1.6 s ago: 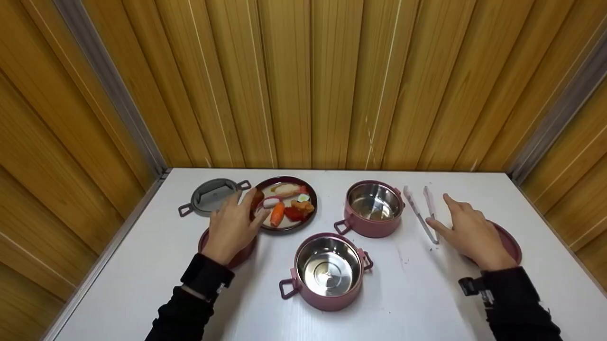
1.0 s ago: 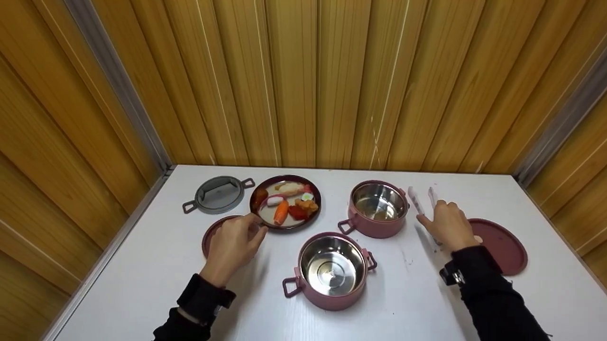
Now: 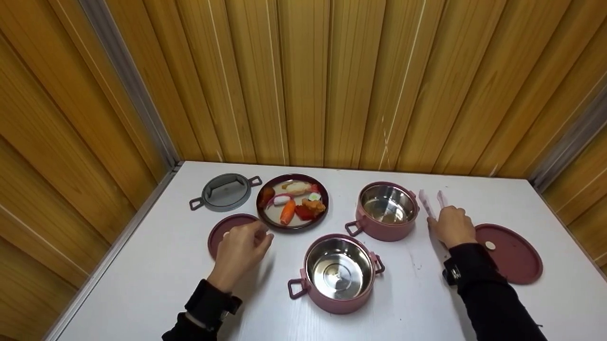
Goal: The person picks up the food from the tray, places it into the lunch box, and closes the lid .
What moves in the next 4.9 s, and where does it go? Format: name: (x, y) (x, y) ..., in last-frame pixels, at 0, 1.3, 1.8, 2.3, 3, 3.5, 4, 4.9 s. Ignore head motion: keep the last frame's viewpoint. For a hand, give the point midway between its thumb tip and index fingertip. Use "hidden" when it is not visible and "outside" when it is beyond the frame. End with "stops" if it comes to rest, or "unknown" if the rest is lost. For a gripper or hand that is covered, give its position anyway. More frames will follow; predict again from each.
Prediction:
pink kitchen tongs: (434, 207) (453, 205) (455, 202) (440, 191) (389, 191) (356, 196) (333, 202) (325, 206)
left hand: (274, 240) (273, 243) (276, 243) (280, 244) (304, 255) (312, 263) (314, 269) (315, 270)
right hand: (444, 223) (466, 221) (468, 216) (453, 202) (402, 201) (370, 204) (350, 212) (342, 218)

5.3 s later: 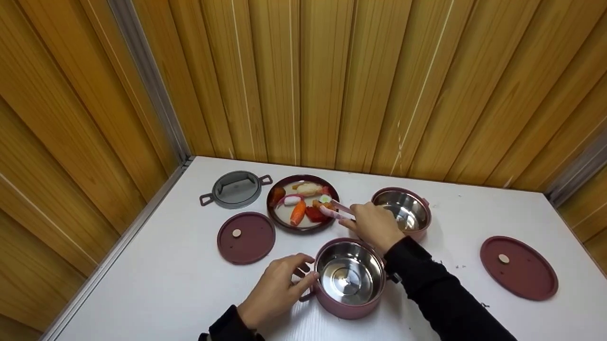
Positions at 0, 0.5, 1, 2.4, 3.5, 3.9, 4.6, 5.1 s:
pink kitchen tongs: (340, 211) (341, 211) (343, 211) (348, 207) (358, 211) (363, 221) (371, 243) (369, 260)
toy fried chicken piece: (324, 207) (325, 207) (327, 206) (332, 200) (337, 201) (337, 210) (344, 234) (343, 249)
right hand: (354, 225) (356, 224) (357, 223) (364, 220) (373, 221) (374, 231) (384, 258) (385, 275)

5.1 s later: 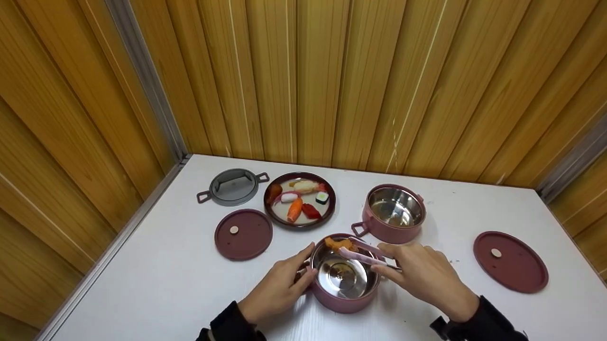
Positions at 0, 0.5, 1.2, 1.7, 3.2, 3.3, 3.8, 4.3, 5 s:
pink kitchen tongs: (365, 255) (366, 260) (362, 260) (359, 264) (361, 260) (362, 259) (362, 246) (359, 219) (341, 203)
toy fried chicken piece: (340, 244) (341, 252) (343, 257) (340, 259) (345, 261) stops
right hand: (380, 269) (383, 276) (381, 276) (379, 279) (383, 275) (384, 275) (375, 259) (370, 230) (354, 215)

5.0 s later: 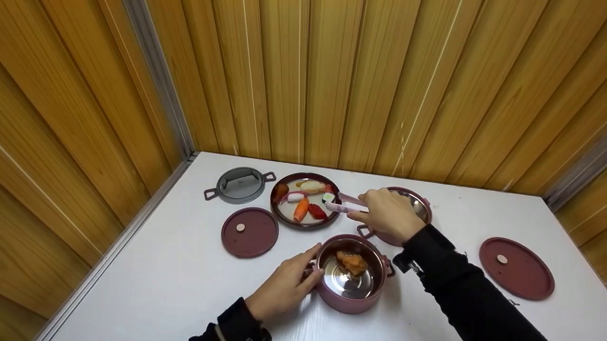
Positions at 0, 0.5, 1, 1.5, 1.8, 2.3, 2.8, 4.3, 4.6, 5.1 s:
pink kitchen tongs: (348, 205) (332, 204) (323, 210) (326, 212) (325, 212) (327, 210) (330, 209) (351, 203) (355, 203) (363, 210)
red tuna sushi toy: (317, 212) (317, 212) (317, 212) (317, 209) (317, 209) (318, 209) (320, 206) (334, 195) (335, 194) (341, 201)
right hand: (361, 216) (346, 217) (339, 221) (340, 222) (339, 221) (342, 220) (345, 219) (362, 210) (367, 212) (377, 223)

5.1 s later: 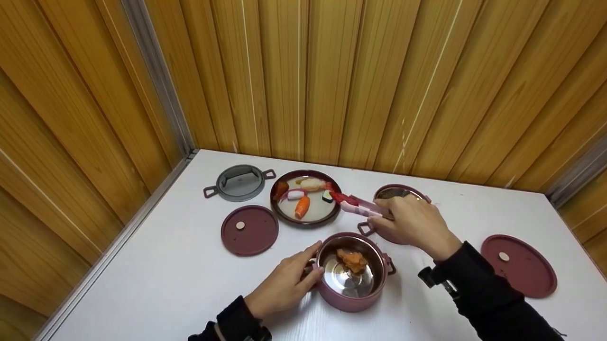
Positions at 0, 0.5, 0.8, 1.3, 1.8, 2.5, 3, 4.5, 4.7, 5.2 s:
pink kitchen tongs: (363, 207) (367, 218) (373, 231) (371, 257) (365, 273) (360, 274) (358, 273) (360, 269) (360, 266) (360, 257)
red tuna sushi toy: (341, 198) (340, 208) (344, 222) (342, 253) (340, 273) stops
right hand: (378, 221) (377, 225) (383, 238) (383, 269) (379, 285) (376, 286) (374, 285) (373, 281) (374, 280) (370, 264)

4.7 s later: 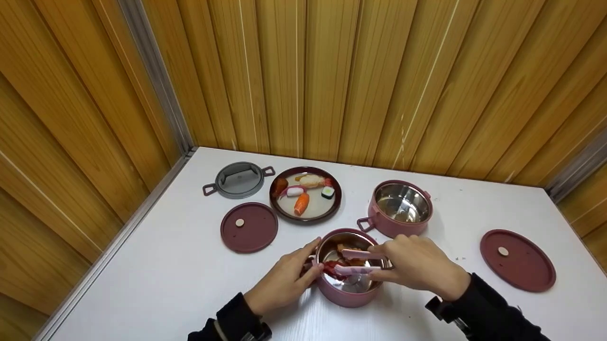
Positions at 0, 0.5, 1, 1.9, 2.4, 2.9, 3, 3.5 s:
pink kitchen tongs: (359, 262) (359, 253) (356, 239) (348, 216) (338, 205) (327, 197) (325, 196) (314, 198)
left hand: (328, 254) (328, 254) (327, 254) (323, 248) (301, 228) (287, 213) (286, 211) (285, 204)
right hand: (374, 276) (370, 259) (367, 245) (358, 224) (351, 219) (341, 210) (339, 211) (328, 209)

